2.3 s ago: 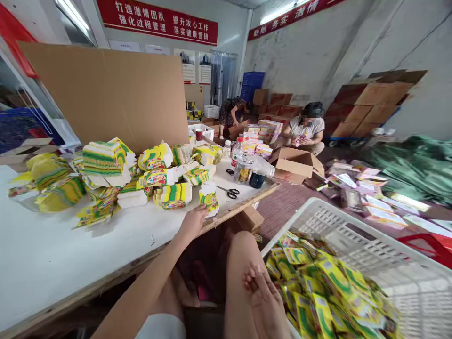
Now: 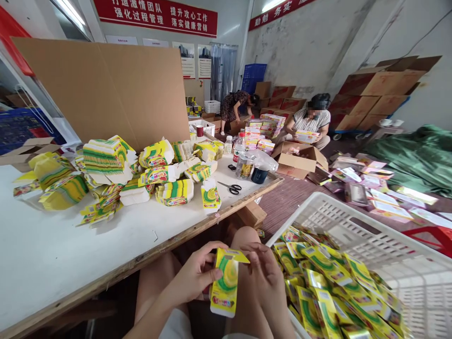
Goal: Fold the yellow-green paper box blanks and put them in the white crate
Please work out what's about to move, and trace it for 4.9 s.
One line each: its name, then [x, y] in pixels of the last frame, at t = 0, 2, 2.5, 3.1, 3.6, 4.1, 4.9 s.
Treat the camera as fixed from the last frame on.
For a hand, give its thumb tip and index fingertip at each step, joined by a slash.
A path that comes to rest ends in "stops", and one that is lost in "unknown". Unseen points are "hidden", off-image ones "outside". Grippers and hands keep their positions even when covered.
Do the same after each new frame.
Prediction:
yellow-green paper box: [210, 195] [244, 238] [228, 262] [228, 258] [229, 282] [229, 289] [227, 279]
left hand: [226, 274]/[227, 248] [224, 270]/[240, 260] [226, 267]/[239, 249] [228, 256]/[222, 239] [227, 277]/[225, 259] [229, 278]/[230, 256] [227, 269]/[229, 248]

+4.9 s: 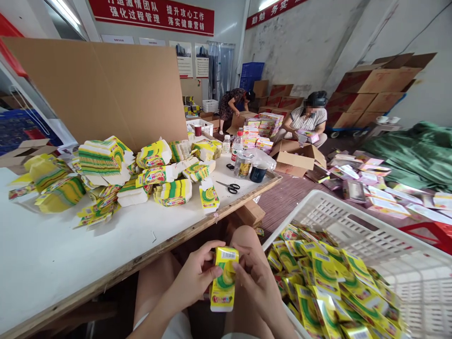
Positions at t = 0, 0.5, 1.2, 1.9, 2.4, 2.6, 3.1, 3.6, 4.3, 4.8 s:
yellow-green paper box: [224, 279] [312, 264] hidden hidden hidden hidden hidden hidden hidden hidden
yellow-green paper box: [209, 195] [209, 195] [246, 251] [221, 266] [229, 265] [228, 266] [229, 289] [225, 281] [219, 281] [331, 264]
left hand: [225, 268]/[227, 247] [219, 215]/[212, 195] [217, 283]/[231, 270] [224, 259]/[230, 248] [227, 259]/[224, 243] [224, 263]/[217, 236] [230, 284]/[223, 241] [225, 276]/[230, 252] [221, 271]/[223, 249] [215, 213]/[212, 195]
right hand: [232, 261]/[231, 247] [292, 264]/[283, 260] [243, 259]/[242, 249] [228, 266]/[222, 261] [231, 264]/[230, 268] [236, 264]/[237, 250] [241, 264]/[239, 255] [230, 267]/[230, 252] [230, 261]/[226, 251] [268, 265]/[267, 257]

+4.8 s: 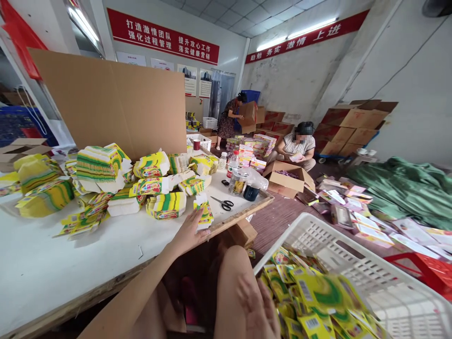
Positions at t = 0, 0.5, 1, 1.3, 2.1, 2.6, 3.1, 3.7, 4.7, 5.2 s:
yellow-green paper box: [203, 212] [194, 208] [225, 261] [210, 291] [218, 283] [209, 310] [202, 302] [203, 314] [207, 321] hidden
left hand: [207, 229]/[206, 211] [187, 211]/[193, 207] [205, 306]/[215, 283] [205, 287]/[220, 268] [215, 283]/[215, 274] [211, 318]/[214, 289] [206, 297]/[209, 270] [205, 308]/[211, 276] [214, 303]/[219, 276] [200, 231]/[202, 214]
right hand: [259, 290]/[258, 282] [223, 284]/[219, 281] unknown

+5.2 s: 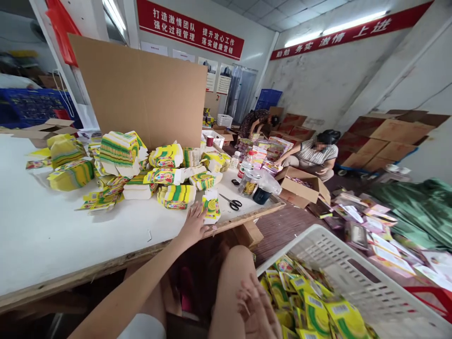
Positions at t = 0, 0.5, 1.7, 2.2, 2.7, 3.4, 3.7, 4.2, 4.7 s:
yellow-green paper box: [210, 207] [241, 259] [218, 280] [217, 300] [216, 303] [213, 294] [217, 295] hidden hidden
yellow-green paper box: hidden [212, 206] [212, 206] [212, 206] [212, 206] [212, 206] [212, 206] [211, 208] [231, 236]
left hand: [208, 225]/[211, 209] [210, 284]/[228, 274] [217, 267]/[220, 270] [219, 295]/[220, 272] [218, 297]/[221, 268] [214, 290]/[219, 265] [222, 288]/[226, 266] [210, 223]/[214, 221] [211, 264]/[223, 256]
right hand: [256, 289]/[254, 277] [248, 281]/[243, 267] [222, 283]/[221, 287] [231, 286]/[225, 281] [241, 281]/[231, 275] [221, 284]/[223, 268] [228, 278]/[228, 270] [263, 293]/[264, 289] [244, 273]/[238, 265]

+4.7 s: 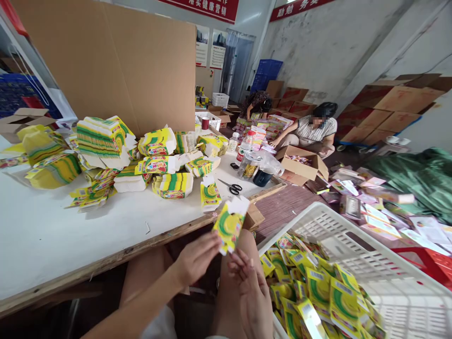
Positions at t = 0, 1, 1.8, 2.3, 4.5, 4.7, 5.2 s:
yellow-green paper box: [230, 224] [220, 269] [211, 279] [213, 293] hidden hidden hidden
yellow-green paper box: [210, 193] [210, 193] [210, 193] [210, 193] [209, 194] [214, 205] [218, 254]
left hand: [211, 252]/[223, 244] [218, 261]/[219, 250] [207, 276]/[211, 242] [211, 295]/[214, 247] [202, 209]/[208, 204] [204, 234]/[212, 227] [208, 254]/[216, 239]
right hand: [246, 259]/[238, 251] [223, 269]/[222, 270] [228, 272]/[228, 252] [228, 269]/[224, 268] [239, 270]/[232, 268] [240, 261]/[230, 258] [225, 262]/[227, 254]

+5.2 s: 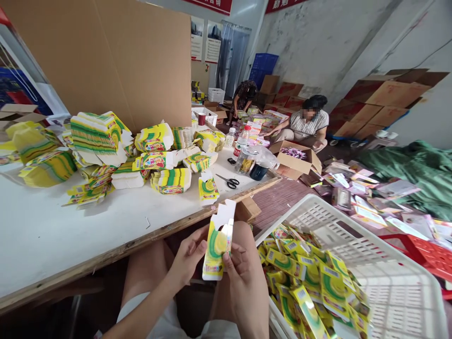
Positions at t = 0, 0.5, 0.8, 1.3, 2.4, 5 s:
yellow-green paper box: [218, 243] [213, 251] [214, 248] [216, 267] [216, 270] hidden
yellow-green paper box: [208, 187] [208, 187] [208, 187] [208, 187] [208, 187] [223, 260]
left hand: [208, 244]/[216, 230] [210, 253]/[223, 244] [213, 242]/[217, 239] [215, 261]/[215, 240] [214, 266]/[218, 239] [218, 252]/[229, 237]
right hand: [225, 251]/[226, 244] [223, 256]/[220, 249] [220, 256]/[217, 259] [228, 258]/[226, 240] [222, 256]/[222, 243] [229, 258]/[227, 251]

